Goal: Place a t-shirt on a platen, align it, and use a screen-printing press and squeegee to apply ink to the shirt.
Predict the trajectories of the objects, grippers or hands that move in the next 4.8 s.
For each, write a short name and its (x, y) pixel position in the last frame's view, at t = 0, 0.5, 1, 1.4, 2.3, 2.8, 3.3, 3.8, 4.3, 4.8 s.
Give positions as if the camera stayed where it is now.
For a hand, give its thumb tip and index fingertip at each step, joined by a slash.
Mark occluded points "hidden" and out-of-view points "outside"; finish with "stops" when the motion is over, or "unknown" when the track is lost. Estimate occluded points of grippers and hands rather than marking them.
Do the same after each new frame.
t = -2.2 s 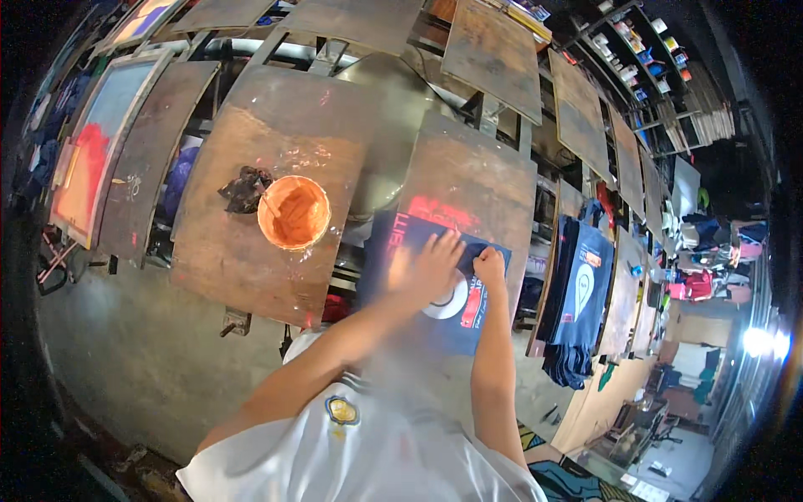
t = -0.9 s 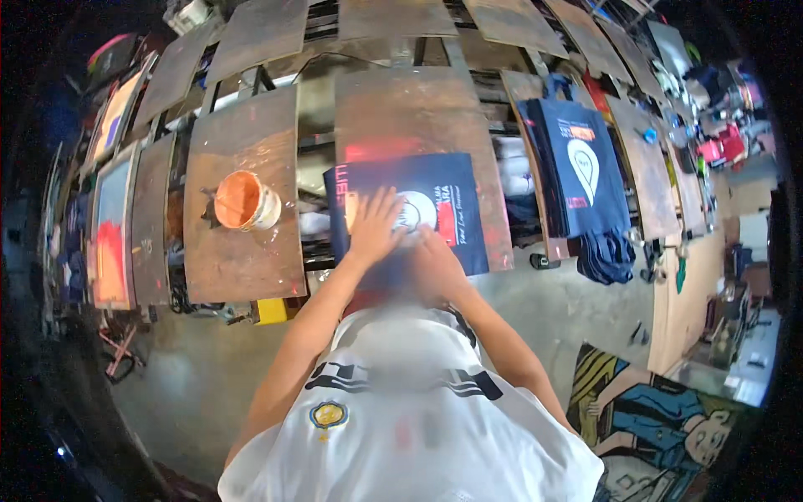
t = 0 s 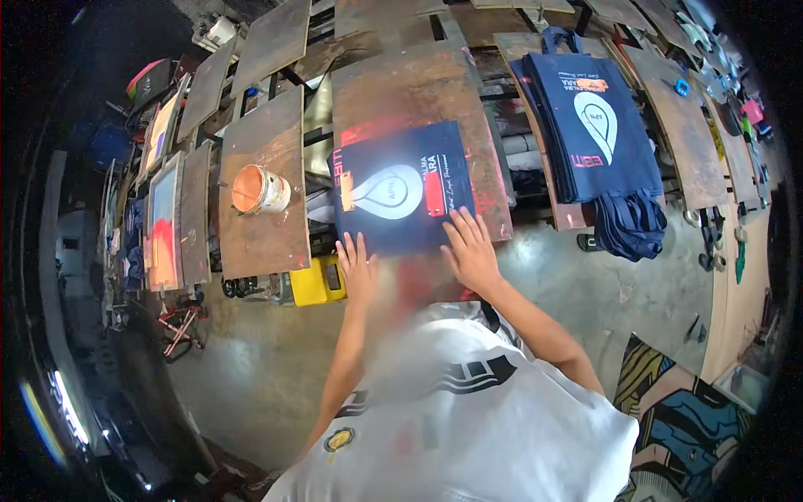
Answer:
left hand: (375, 257)/(359, 235) (365, 251)/(354, 234) (358, 241)/(342, 228) (358, 242)/(341, 229) (383, 245)/(384, 233) (381, 247)/(390, 228) (379, 243)/(388, 232) (368, 237)/(372, 229) (371, 258)/(350, 239) (361, 263)/(348, 253)
right hand: (446, 249)/(449, 222) (447, 270)/(434, 244) (427, 241)/(419, 228) (405, 240)/(412, 236) (393, 137)/(402, 133) (433, 145)/(440, 133) (462, 240)/(488, 210) (452, 231)/(472, 198) (448, 265)/(448, 231) (451, 260)/(450, 225)

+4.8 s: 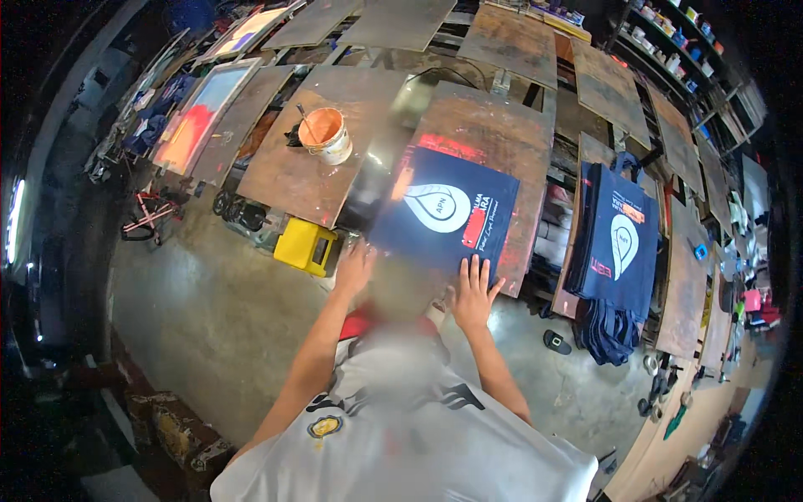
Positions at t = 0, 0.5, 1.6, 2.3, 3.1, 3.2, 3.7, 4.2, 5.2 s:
navy printed tote bag: (445, 213) (415, 203) stops
left hand: (372, 253)/(363, 238) (265, 241)/(290, 229) (135, 270)/(143, 249) (137, 220)/(147, 210) (152, 162)/(155, 162) (156, 155)/(159, 157) (165, 158)/(165, 162) (165, 160)/(166, 163) (162, 153)/(168, 166)
right hand: (453, 290)/(469, 261) (356, 267)/(365, 245) (157, 264)/(157, 241) (190, 193)/(201, 170) (197, 170)/(212, 168) (200, 167)/(214, 167) (196, 170)/(210, 170) (198, 168)/(210, 174) (213, 169)/(224, 175)

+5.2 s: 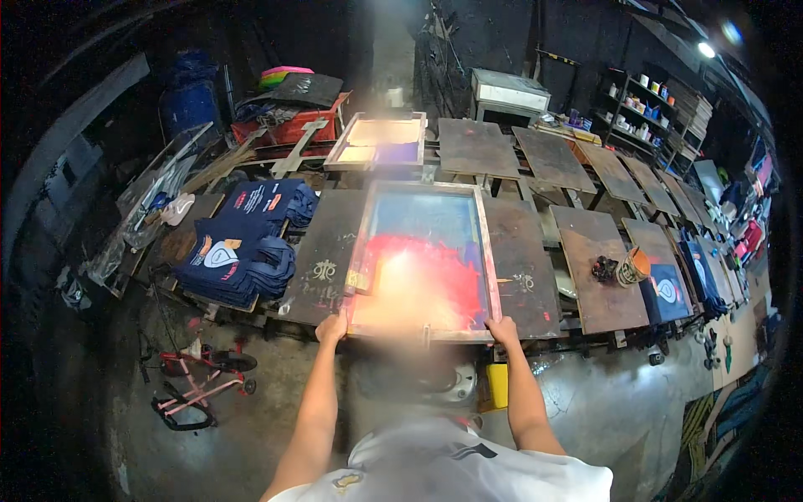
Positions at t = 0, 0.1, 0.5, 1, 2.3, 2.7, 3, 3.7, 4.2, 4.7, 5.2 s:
wooden screen frame with red and blue mesh: (422, 259) (420, 258) (420, 259) (413, 257) (637, 292) (698, 334) (712, 334) (714, 288) (701, 270) stops
left hand: (343, 302)/(339, 324) (340, 300)/(335, 320) (342, 302)/(337, 324) (340, 307)/(337, 328) (488, 340)/(472, 357) (592, 339)/(569, 356) (627, 328)/(607, 342) (645, 299)/(633, 316) (637, 302)/(625, 318) (642, 305)/(630, 320) (646, 308)/(636, 322)
right hand: (487, 321)/(498, 326) (485, 320)/(497, 326) (483, 322)/(497, 331) (489, 325)/(502, 329) (620, 372)/(624, 375) (655, 414)/(654, 418) (670, 417)/(668, 423) (698, 363)/(697, 371) (692, 328)/(692, 333) (692, 308)/(692, 312) (691, 308)/(690, 311)

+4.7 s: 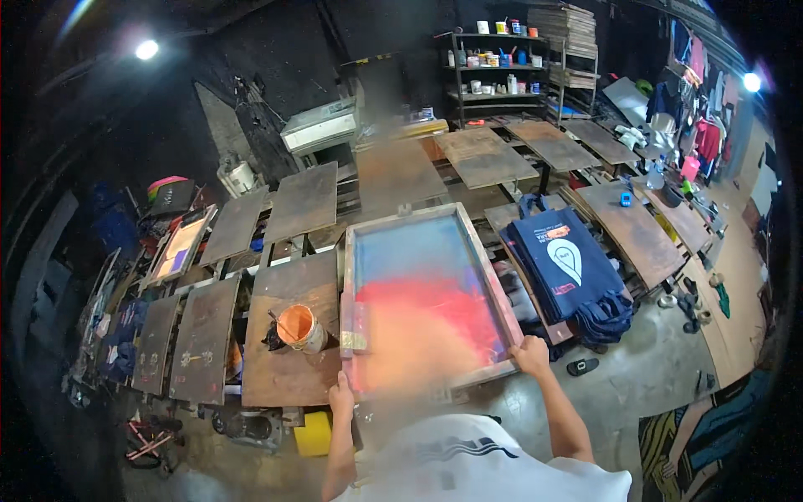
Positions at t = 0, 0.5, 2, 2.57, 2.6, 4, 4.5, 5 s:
wooden screen frame with red and blue mesh: (420, 296) (430, 297) (427, 306) (428, 300) (429, 301) (388, 293) (412, 294) (429, 301)
thin brush coated in orange ink: hidden hidden hidden hidden hidden (292, 320) (364, 321) (438, 356)
left hand: (339, 371)/(347, 386) (353, 374)/(360, 388) (360, 378)/(365, 380) (366, 381)/(365, 377) (364, 379)/(363, 375) (316, 377)/(318, 375) (353, 382)/(354, 379) (363, 356)/(362, 354)
right hand: (512, 349)/(522, 350) (518, 343)/(527, 344) (514, 344)/(522, 340) (523, 350)/(538, 346) (523, 352)/(539, 348) (304, 306)/(308, 303) (402, 310)/(400, 312) (466, 342)/(466, 346)

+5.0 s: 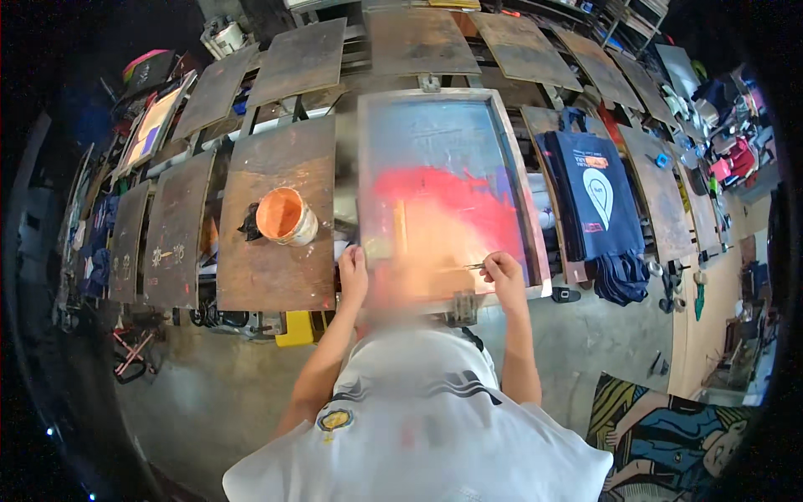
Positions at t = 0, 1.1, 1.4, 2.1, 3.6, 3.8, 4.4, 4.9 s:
wooden screen frame with red and blue mesh: (447, 196) (443, 197) (443, 196) (444, 197) (451, 188) (457, 189) (457, 181) (447, 184)
thin brush coated in orange ink: (452, 269) (447, 272) (433, 273) (438, 275) (469, 272) (497, 252) (285, 191) (306, 199)
left hand: (360, 252)/(357, 248) (355, 247)/(357, 250) (356, 248)/(356, 249) (356, 247)/(358, 249) (339, 237)/(356, 245) (353, 245)/(357, 255) (357, 290)/(358, 283) (345, 269)/(344, 264)
right hand: (487, 260)/(485, 264) (480, 262)/(479, 264) (465, 265)/(465, 267) (470, 272)/(470, 270) (503, 268)/(500, 268) (532, 256)/(528, 259) (298, 166)/(306, 162) (304, 183)/(312, 178)

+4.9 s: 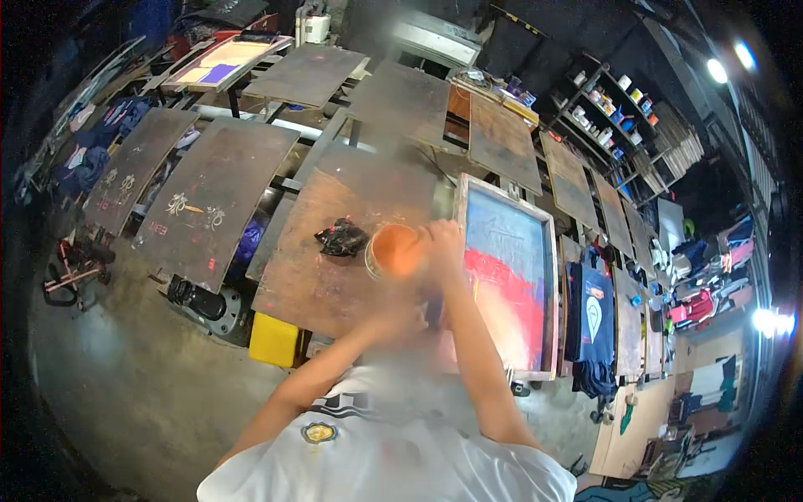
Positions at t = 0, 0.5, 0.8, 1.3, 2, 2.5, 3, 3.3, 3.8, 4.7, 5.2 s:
ink-stained wooden squeegee: (462, 302) (462, 303) (463, 299) (470, 298) (482, 297) (474, 349) (458, 362) (456, 362) (458, 355) stops
left hand: (429, 322)/(422, 316) (446, 342)/(455, 311) (477, 350)/(483, 322) (495, 327)/(513, 300) (490, 304)/(479, 287) (485, 370)/(473, 350) (469, 380)/(467, 355) (467, 377)/(462, 355) (465, 369)/(465, 348) (463, 375)/(464, 355) (460, 376)/(460, 357)
right hand: (422, 232)/(430, 231) (437, 322)/(439, 321) (467, 323)/(469, 322) (510, 343)/(504, 344) (503, 345)/(513, 329) (511, 358)/(508, 344) (483, 368)/(480, 362) (480, 370)/(477, 363) (481, 365)/(477, 360) (490, 362)/(488, 352) (494, 360)/(492, 354)

